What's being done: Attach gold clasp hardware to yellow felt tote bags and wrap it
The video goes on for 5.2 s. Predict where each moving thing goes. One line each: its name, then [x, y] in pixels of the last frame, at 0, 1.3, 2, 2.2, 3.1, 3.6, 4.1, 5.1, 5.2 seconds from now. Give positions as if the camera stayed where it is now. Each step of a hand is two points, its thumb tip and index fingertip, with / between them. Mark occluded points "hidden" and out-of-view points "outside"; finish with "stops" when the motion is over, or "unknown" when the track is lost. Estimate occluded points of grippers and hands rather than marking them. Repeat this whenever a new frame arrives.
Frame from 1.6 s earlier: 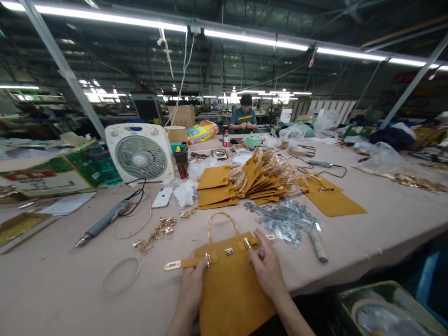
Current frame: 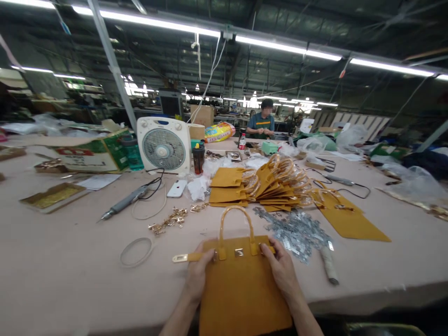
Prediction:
yellow felt tote bag panel with handle: [242, 287] [250, 266] [251, 275] [246, 286] [239, 297] [234, 292] [230, 292] [243, 275] [241, 277]
left hand: [214, 248]/[218, 240] [207, 248]/[217, 239] [211, 252]/[214, 235] [206, 244]/[210, 233] [211, 246]/[210, 243] [222, 266]/[229, 255] [225, 268]/[229, 258] [227, 264]/[229, 249] [228, 265]/[228, 249]
right hand: [264, 245]/[262, 239] [248, 293]/[239, 272] [285, 283]/[278, 259] [293, 298]/[286, 266] [267, 257]/[268, 246] [259, 256]/[261, 248] [243, 269]/[234, 255] [266, 256]/[263, 243] [282, 250]/[278, 241]

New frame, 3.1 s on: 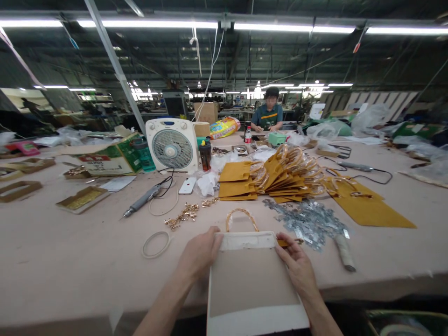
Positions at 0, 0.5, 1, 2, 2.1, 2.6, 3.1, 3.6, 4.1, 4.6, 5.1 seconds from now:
yellow felt tote bag panel with handle: [252, 282] [247, 278] [243, 278] [254, 263] [253, 264] [253, 263] [247, 277] stops
slotted silver backing plate: hidden hidden hidden hidden hidden hidden [310, 238] [305, 235] [268, 238] [268, 239] [263, 241]
left hand: [222, 236]/[222, 234] [234, 254]/[240, 244] [237, 256]/[241, 247] [240, 253]/[240, 239] [240, 254]/[239, 239] [239, 254]/[239, 239] [249, 254]/[250, 237] [270, 252]/[264, 241] [267, 249]/[265, 245] [268, 248]/[265, 244] [269, 253]/[264, 241]
right hand: [278, 245]/[279, 235] [270, 245]/[272, 237] [255, 257]/[245, 244] [277, 244]/[274, 233] [293, 238]/[289, 230] [312, 237]/[307, 235] [311, 239]/[310, 234] [302, 237]/[303, 233] [272, 237]/[269, 235] [272, 237]/[269, 236] [265, 241]/[262, 240]

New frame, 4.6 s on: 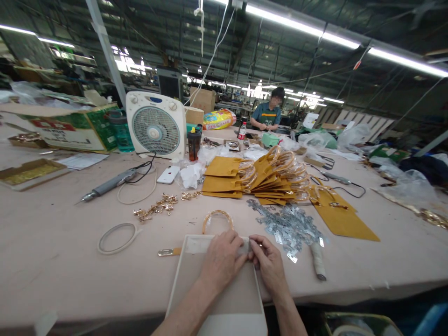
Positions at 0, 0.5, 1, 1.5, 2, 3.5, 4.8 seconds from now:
yellow felt tote bag panel with handle: [217, 285] [217, 286] [218, 284] [218, 269] [219, 271] [216, 286] [212, 289]
slotted silver backing plate: hidden hidden hidden hidden [289, 230] [269, 224] [205, 237]
left hand: [247, 253]/[243, 249] [247, 258]/[243, 245] [245, 255]/[244, 244] [246, 254]/[245, 242] [246, 255]/[245, 242] [193, 262]/[195, 244] [190, 276]/[192, 250]
right hand: [252, 242]/[249, 239] [245, 246]/[241, 244] [244, 244]/[244, 240] [300, 238]/[298, 232] [291, 231]/[288, 230] [268, 232]/[269, 221] [205, 243]/[203, 234]

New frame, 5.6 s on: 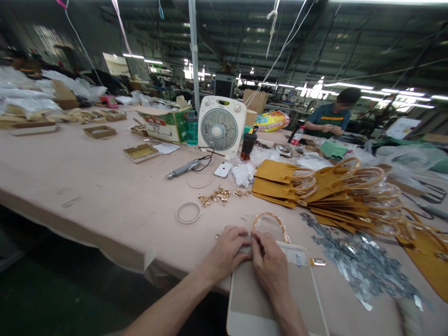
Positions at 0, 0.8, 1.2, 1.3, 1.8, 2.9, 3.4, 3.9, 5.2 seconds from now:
yellow felt tote bag panel with handle: [273, 289] [270, 287] [269, 288] [269, 288] [269, 288] [281, 289] [282, 292] [283, 288] hidden
slotted silver backing plate: [252, 235] [260, 240] [246, 245] [246, 247] [245, 250] [257, 249] [257, 249] [257, 249] hidden
left hand: [250, 256]/[253, 246] [255, 265]/[251, 242] [252, 259]/[252, 242] [251, 258]/[252, 241] [251, 259]/[252, 242] [261, 257]/[253, 238] [262, 259]/[253, 240] [257, 255]/[251, 236] unknown
right hand: [255, 240]/[249, 234] [262, 242]/[259, 235] [251, 247]/[246, 242] [250, 247]/[245, 242] [248, 244]/[245, 241] [332, 281]/[325, 277] [336, 286]/[330, 280] [330, 281]/[323, 268] [384, 286]/[377, 275]

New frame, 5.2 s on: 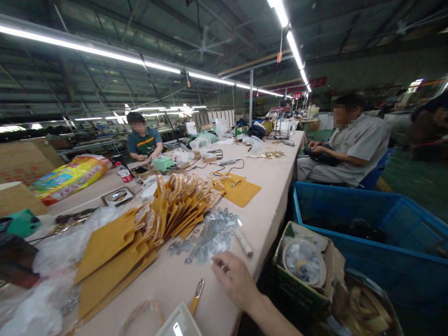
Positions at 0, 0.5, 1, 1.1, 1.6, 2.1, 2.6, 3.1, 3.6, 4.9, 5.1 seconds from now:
square silver clasp washer: hidden hidden [224, 240] [225, 238] outside outside outside outside outside outside outside
right hand: [215, 267]/[210, 264] [231, 243]/[224, 241] [229, 245]/[225, 240] [223, 249]/[227, 244] outside outside outside outside outside unknown

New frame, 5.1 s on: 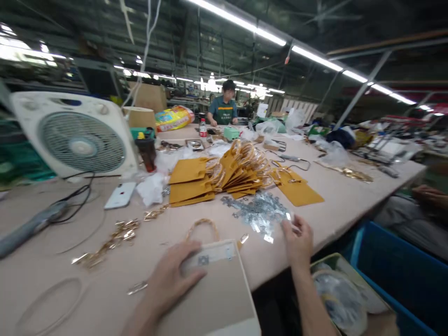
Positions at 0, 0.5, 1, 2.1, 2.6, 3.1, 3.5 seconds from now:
yellow felt tote bag panel with handle: [210, 294] [206, 305] [206, 304] [202, 305] [204, 305] stops
tape-wrapped grey hand tool: [295, 229] [284, 230] [244, 243] [244, 257] [235, 252] [245, 242] [231, 237]
left hand: [200, 270]/[200, 248] [231, 283]/[230, 254] [228, 257]/[230, 252] [226, 252]/[228, 253] [225, 261]/[229, 255] [232, 264]/[227, 247] [232, 262]/[227, 249]
right hand: [285, 222]/[293, 218] [283, 222]/[282, 219] [256, 228]/[249, 228] [252, 245]/[243, 258] [237, 237]/[230, 251] [250, 219]/[245, 233] [231, 211]/[229, 224]

